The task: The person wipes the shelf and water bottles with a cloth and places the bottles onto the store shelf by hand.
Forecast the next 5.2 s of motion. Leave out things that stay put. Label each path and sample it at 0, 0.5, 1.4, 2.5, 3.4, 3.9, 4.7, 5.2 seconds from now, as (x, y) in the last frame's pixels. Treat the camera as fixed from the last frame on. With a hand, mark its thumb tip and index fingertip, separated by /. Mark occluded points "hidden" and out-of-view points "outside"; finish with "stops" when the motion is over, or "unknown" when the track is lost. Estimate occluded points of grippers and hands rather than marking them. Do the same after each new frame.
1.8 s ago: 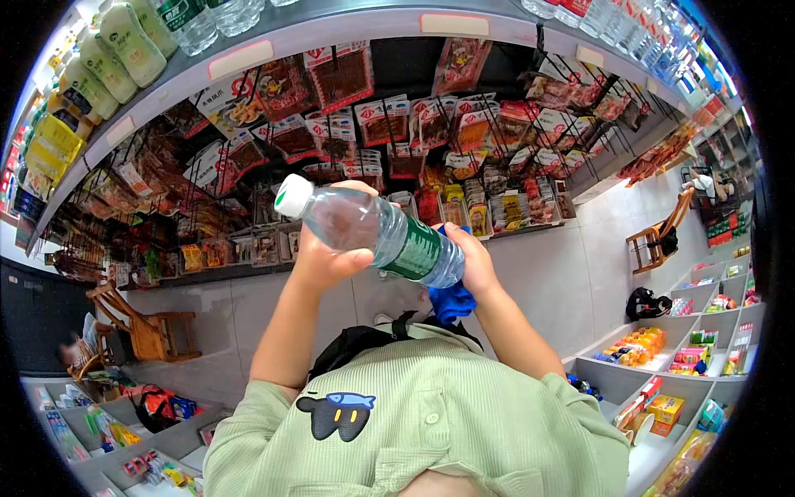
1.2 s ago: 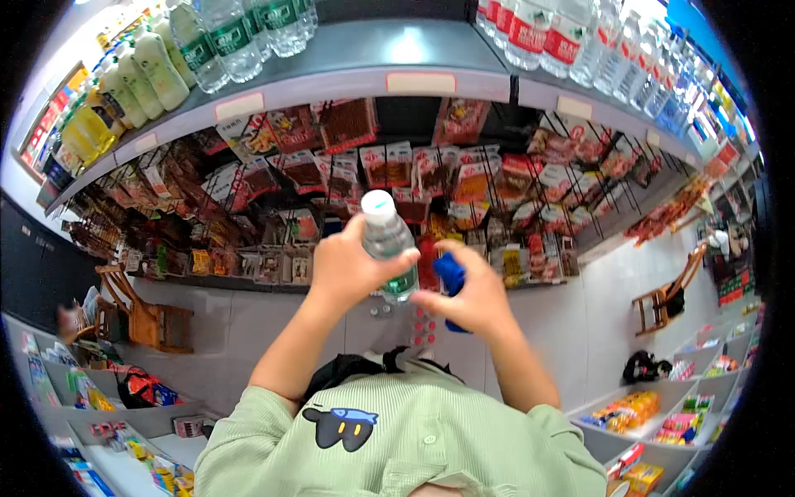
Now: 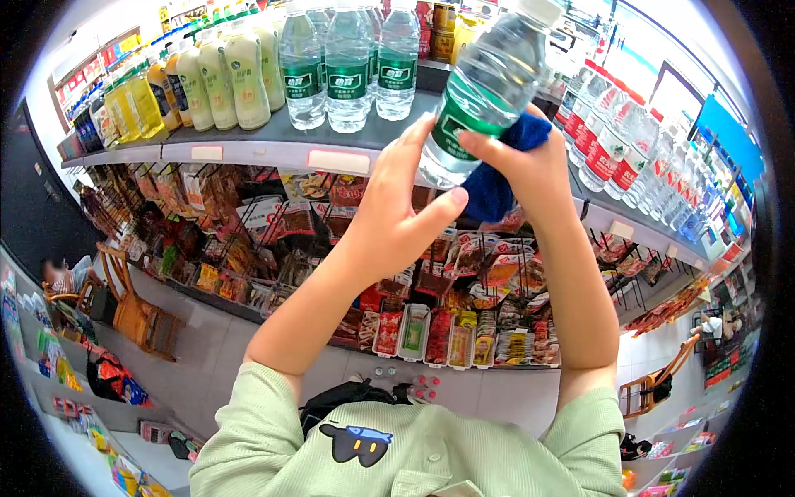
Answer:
blue cloth: (494, 186) (426, 120) (425, 141) (482, 177) (451, 407) (408, 397) (392, 389) (428, 413)
green-label water bottle: (482, 97) (403, 61) (390, 65) (393, 73) stops
green-label water bottle: (391, 370) (391, 370) (391, 370) (391, 370) (391, 370) (391, 370) (402, 371) (419, 386)
left hand: (457, 194)/(425, 121) (398, 118)/(377, 88) (398, 136)/(373, 95) (380, 183)/(380, 180) (398, 379)/(398, 382) (392, 371)/(391, 369) (395, 371)/(395, 375) (410, 405)/(415, 383)
right hand: (466, 135)/(475, 108) (396, 86)/(403, 78) (395, 108)/(420, 94) (465, 153)/(473, 129) (447, 391)/(445, 390) (411, 382)/(411, 376) (391, 376)/(393, 374) (420, 402)/(418, 394)

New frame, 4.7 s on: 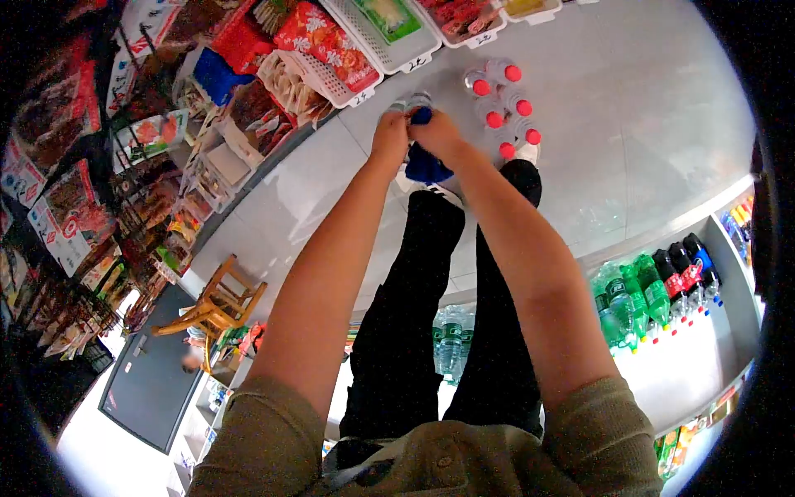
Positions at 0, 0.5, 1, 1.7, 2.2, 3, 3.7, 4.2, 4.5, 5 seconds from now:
blue cloth: (426, 162) (496, 390) hidden hidden hidden hidden hidden hidden hidden hidden
green-label water bottle: (419, 104) (449, 269) hidden hidden hidden hidden hidden hidden hidden hidden
left hand: (401, 124)/(409, 127) (453, 308)/(428, 233) outside unknown
right hand: (401, 141)/(405, 129) (450, 385)/(437, 341) unknown

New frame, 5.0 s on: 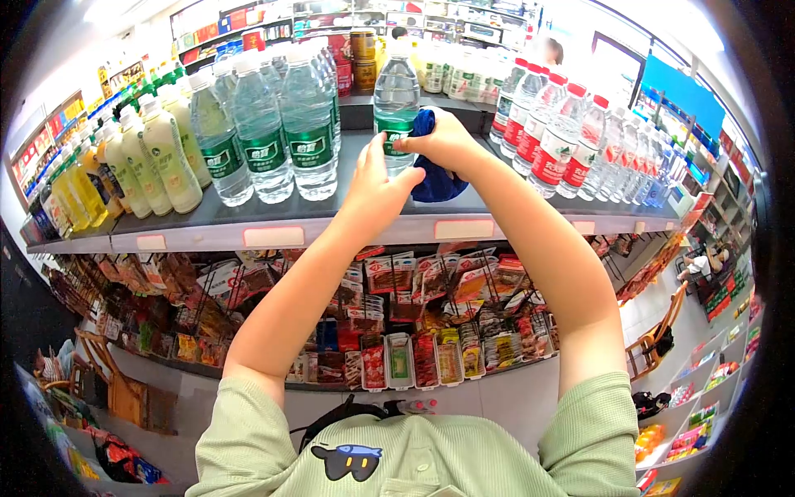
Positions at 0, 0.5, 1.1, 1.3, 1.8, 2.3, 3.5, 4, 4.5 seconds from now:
blue cloth: (436, 176) (416, 155) (379, 98) (377, 96) (387, 96) (550, 245) (426, 442) (387, 425) (378, 424)
green-label water bottle: (396, 109) (375, 97) (362, 86) (361, 85) (362, 89) hidden hidden hidden hidden
left hand: (415, 164)/(382, 131) (396, 118)/(385, 118) (372, 99)/(368, 106) (366, 99)/(372, 107) (381, 88)/(377, 97) (491, 229)/(497, 214) (385, 416)/(379, 408) (377, 410)/(373, 401) (374, 407)/(375, 410)
right hand: (397, 145)/(409, 126) (376, 119)/(388, 106) (367, 97)/(372, 89) (365, 100)/(371, 90) (378, 89)/(388, 85) (540, 224)/(538, 177) (421, 424)/(423, 424) (384, 408)/(383, 406) (375, 413)/(376, 414)

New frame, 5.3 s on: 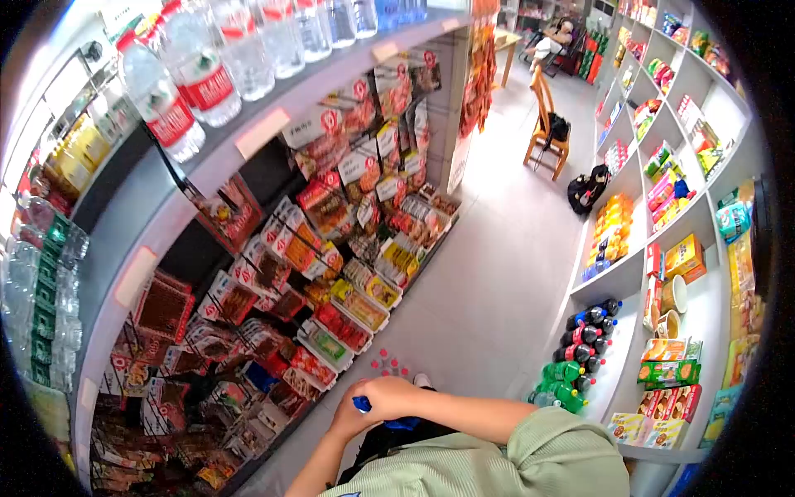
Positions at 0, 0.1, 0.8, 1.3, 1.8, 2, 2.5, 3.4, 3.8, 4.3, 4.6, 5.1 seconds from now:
blue cloth: (397, 420) (413, 426) (488, 337) (424, 386) (446, 415) (402, 379) (332, 392) (72, 335) (69, 291) (75, 295) stops
green-label water bottle: hidden hidden (290, 348) (323, 363) (330, 374) (301, 350) (290, 352) (77, 218) (74, 225) (77, 235) stops
left hand: (384, 411)/(368, 382) (385, 401)/(367, 372) (250, 385)/(271, 355) (305, 415)/(298, 360) (276, 422)/(297, 341) (293, 408)/(262, 333) (283, 440)/(224, 367) (60, 371)/(43, 339) (76, 325)/(56, 302) (80, 326)/(54, 311) stops
right hand: (368, 411)/(359, 397) (370, 409)/(357, 389) (474, 337)/(473, 297) (424, 331)/(395, 323) (366, 355)/(347, 372) (376, 381)/(353, 355) (320, 429)/(273, 380) (42, 334)/(35, 289) (49, 300)/(47, 275) (55, 303)/(51, 273) stops

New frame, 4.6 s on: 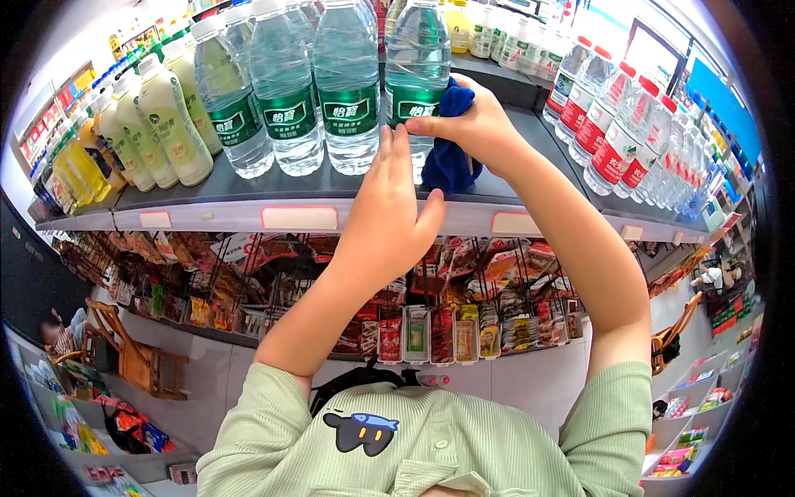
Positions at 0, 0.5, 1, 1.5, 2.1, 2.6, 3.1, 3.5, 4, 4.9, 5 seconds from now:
blue cloth: (451, 152) (459, 158) (477, 104) (470, 142) (473, 149) (471, 107) (468, 106) (467, 110) (462, 128) stops
left hand: (433, 188)/(396, 126) (430, 190)/(400, 132) (424, 189)/(397, 130) (431, 186)/(401, 127) (423, 184)/(395, 129) (429, 196)/(406, 132) stops
right hand: (411, 125)/(421, 92) (419, 127)/(423, 93) (463, 59)/(443, 61) (440, 115)/(424, 97) (434, 122)/(425, 91) (430, 57)/(435, 47) (405, 63)/(408, 66) (413, 66)/(416, 66) (415, 84)/(414, 70) (428, 88)/(415, 72) (428, 88)/(415, 71)

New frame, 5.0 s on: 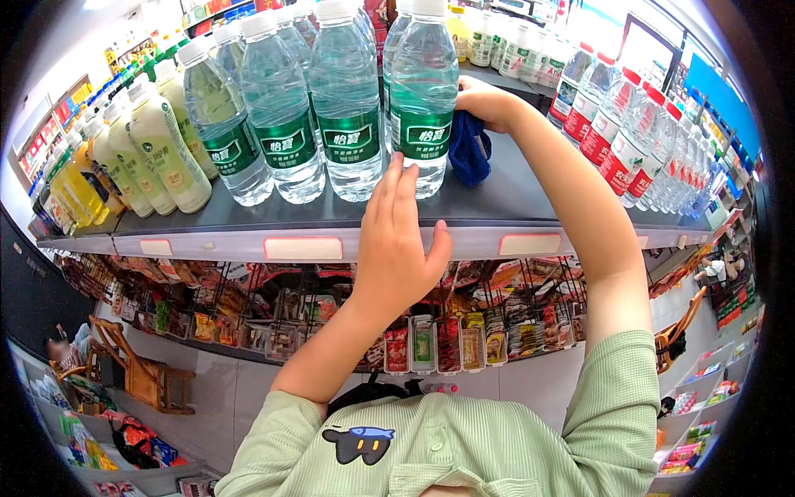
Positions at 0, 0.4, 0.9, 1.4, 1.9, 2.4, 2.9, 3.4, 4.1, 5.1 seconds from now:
blue cloth: (470, 149) (472, 149) (472, 151) (471, 150) (589, 153) (589, 394) (522, 454) (462, 445) (430, 435) (552, 443)
green-label water bottle: (393, 75) (393, 64) (400, 37) (402, 36) hidden hidden hidden hidden hidden hidden
red-capped water bottle: hidden hidden hidden hidden hidden hidden (443, 413) (443, 413) (439, 412) (500, 425)
right hand: (432, 105)/(417, 87) (434, 108)/(419, 87) (435, 106)/(422, 89) (436, 109)/(421, 88) (605, 147)/(573, 89) (587, 380)/(579, 374) (515, 435)/(512, 434) (461, 429)/(461, 422) (432, 417)/(434, 414) (550, 431)/(552, 406)

